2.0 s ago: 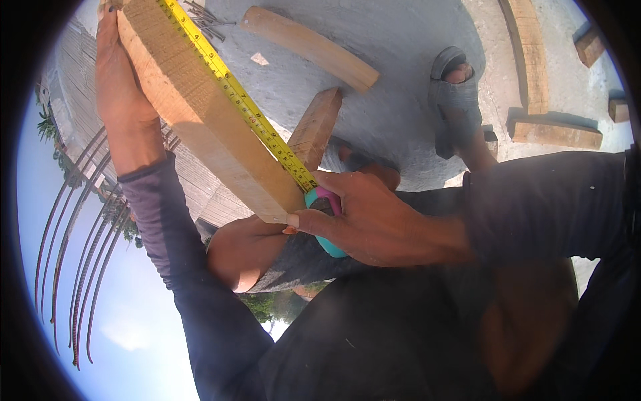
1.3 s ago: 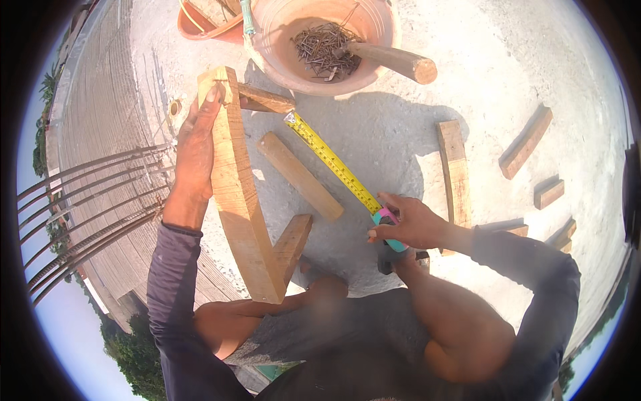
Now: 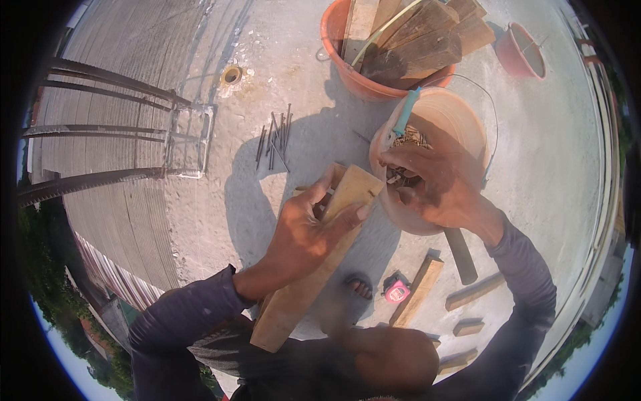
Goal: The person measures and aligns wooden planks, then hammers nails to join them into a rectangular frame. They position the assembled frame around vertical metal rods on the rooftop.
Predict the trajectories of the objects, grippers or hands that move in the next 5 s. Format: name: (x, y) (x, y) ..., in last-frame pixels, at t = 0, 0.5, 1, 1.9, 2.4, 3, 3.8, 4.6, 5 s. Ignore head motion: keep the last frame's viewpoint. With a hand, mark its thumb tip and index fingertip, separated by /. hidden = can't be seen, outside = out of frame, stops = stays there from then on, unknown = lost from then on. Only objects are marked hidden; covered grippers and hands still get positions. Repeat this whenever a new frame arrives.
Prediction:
U-shaped wooden frame: (312, 263) (312, 259) (310, 258) (313, 265) (304, 253) (315, 260) (316, 260) (303, 274) (298, 278)
metal nail: hidden hidden hidden hidden hidden hidden hidden (391, 185) (356, 183)
left hand: (364, 211)/(348, 186) (360, 207)/(339, 172) (359, 203)/(329, 167) (360, 198)/(355, 163) (346, 196)/(338, 162) (347, 197)/(337, 169) (349, 197)/(327, 155) (353, 198)/(346, 168) (351, 193)/(348, 170)
right hand: (405, 195)/(393, 159) (348, 197)/(343, 163) (343, 195)/(341, 164) (355, 183)/(350, 164) (340, 188)/(343, 168) (359, 187)/(362, 161) (400, 146)/(399, 141) (423, 177)/(414, 137) (371, 182)/(343, 142)

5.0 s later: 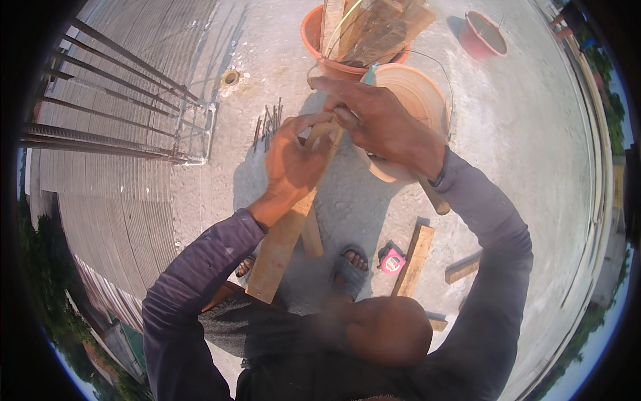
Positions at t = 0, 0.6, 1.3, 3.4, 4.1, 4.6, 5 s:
wooden-handled hammer: (426, 185) (426, 185) (442, 180) (385, 135) (396, 124) (400, 123) (376, 141)
left hand: (330, 137)/(326, 122) (329, 127)/(324, 122) (322, 120)/(320, 121) (331, 128)/(327, 120) (330, 124)/(324, 118) (338, 139)/(326, 113) (336, 140)/(323, 113)
right hand: (340, 115)/(315, 82) (369, 130)/(370, 88) (437, 200)/(439, 153) (419, 192)/(431, 162) (422, 182)/(433, 156) (420, 180)/(431, 146) (427, 177)/(431, 133)

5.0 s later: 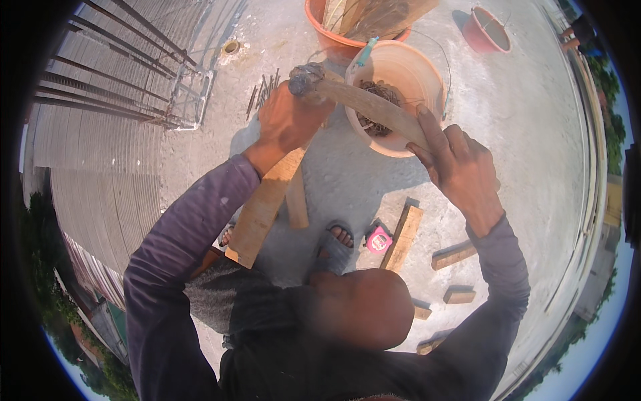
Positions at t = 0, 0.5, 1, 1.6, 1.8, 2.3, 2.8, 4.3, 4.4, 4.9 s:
wooden-handled hammer: (371, 105) (381, 96) (402, 113) (405, 100) (417, 81) (481, 75) (518, 74) (481, 69) (532, 86) (374, 110)
left hand: (330, 104)/(320, 79) (331, 105)/(321, 85) (327, 99)/(326, 77) (331, 98)/(326, 78) (329, 98)/(325, 81) (330, 97)/(323, 81) (332, 100)/(324, 80) (336, 100)/(330, 83) (334, 101)/(327, 85) (336, 91)/(330, 71)
right hand: (420, 146)/(426, 99) (412, 148)/(419, 103) (419, 135)/(406, 140) (415, 142)/(414, 124) (419, 147)/(438, 100) (438, 148)/(472, 92) (440, 140)/(467, 88) (456, 136)/(489, 91) (437, 135)/(469, 88) (399, 150)/(418, 100)

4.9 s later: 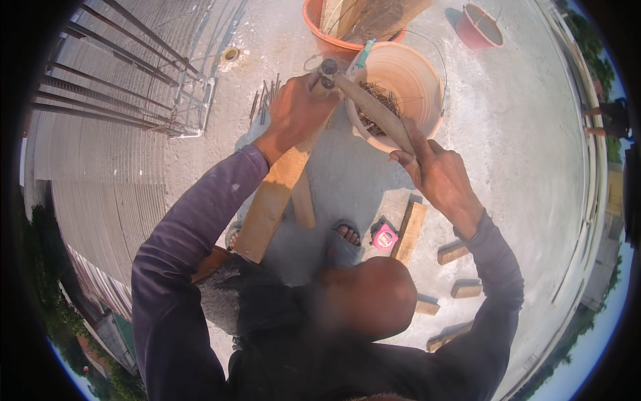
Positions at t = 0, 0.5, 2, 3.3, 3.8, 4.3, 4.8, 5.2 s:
U-shaped wooden frame: (284, 172) (285, 173) (202, 177) (327, 175) (321, 158) (316, 132) (305, 124) (304, 125)
wooden-handled hammer: (376, 108) (411, 77) (377, 190) stops
left hand: (338, 92)/(331, 74) (338, 102)/(328, 83) (135, 153)/(140, 113) (261, 222)/(268, 223) (257, 193)/(274, 199) (261, 171)/(275, 178) (243, 167)/(261, 170) (237, 171)/(255, 178)
right hand: (401, 146)/(417, 97) (401, 149)/(415, 100) (306, 179)/(296, 171) (307, 98)/(306, 86) (296, 98)/(293, 87) (276, 79)/(281, 71) (265, 73)/(270, 64) (264, 68)/(269, 60)

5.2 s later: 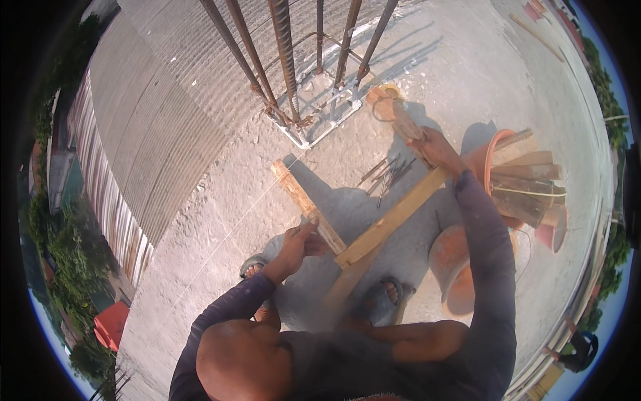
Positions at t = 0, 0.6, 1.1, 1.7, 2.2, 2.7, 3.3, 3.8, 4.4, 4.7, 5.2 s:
U-shaped wooden frame: (394, 219) (377, 188) (362, 175) (359, 163) (356, 159) (344, 136) (346, 135) (349, 132) (345, 135) (345, 134) (346, 129)
left hand: (314, 218)/(321, 232) (308, 203)/(309, 207) (311, 194)/(286, 189) (247, 174)/(231, 163) (263, 139)/(236, 133) (256, 116)/(231, 111) (257, 109)/(249, 111) (257, 109)/(243, 111) (256, 110)/(240, 112) (257, 111)/(237, 113) (251, 108)/(232, 111)
right hand: (410, 143)/(415, 134) (386, 119)/(393, 105) (376, 101)/(372, 94) (395, 140)/(407, 134) (362, 130)/(371, 128) (354, 109)/(367, 108) (364, 108)/(369, 108) (366, 110)/(373, 109) (363, 110)/(371, 107) (364, 110)/(375, 109) (362, 105)/(369, 104)

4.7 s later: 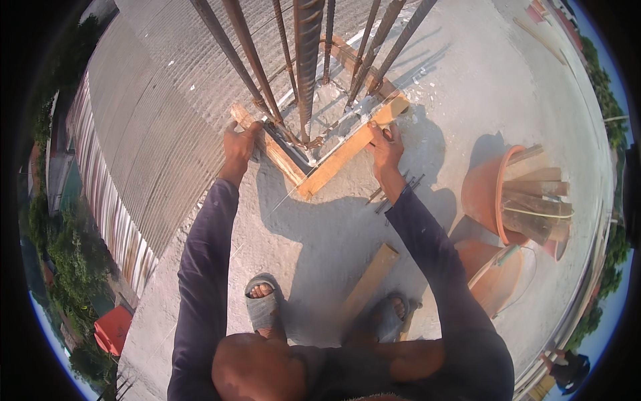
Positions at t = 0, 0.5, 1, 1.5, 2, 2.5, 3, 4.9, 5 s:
U-shaped wooden frame: (351, 146) (353, 141) (348, 140) (348, 140) (351, 140) (349, 144) (350, 142) (346, 140) (337, 133)
left hand: (259, 124)/(238, 124) (253, 121)/(233, 122) (256, 119)/(247, 123) (254, 112)/(252, 116) (257, 122)/(261, 128) (256, 124)/(261, 129) (257, 126)/(259, 130) (252, 125)/(256, 133) (246, 125)/(250, 130)
right hand: (373, 123)/(383, 121) (371, 118)/(377, 117) (372, 116)/(375, 115) (374, 113)/(375, 115) (374, 117)/(377, 115) (374, 121)/(378, 119) (409, 80)/(423, 74) (415, 123)/(415, 106) (410, 132)/(409, 116)

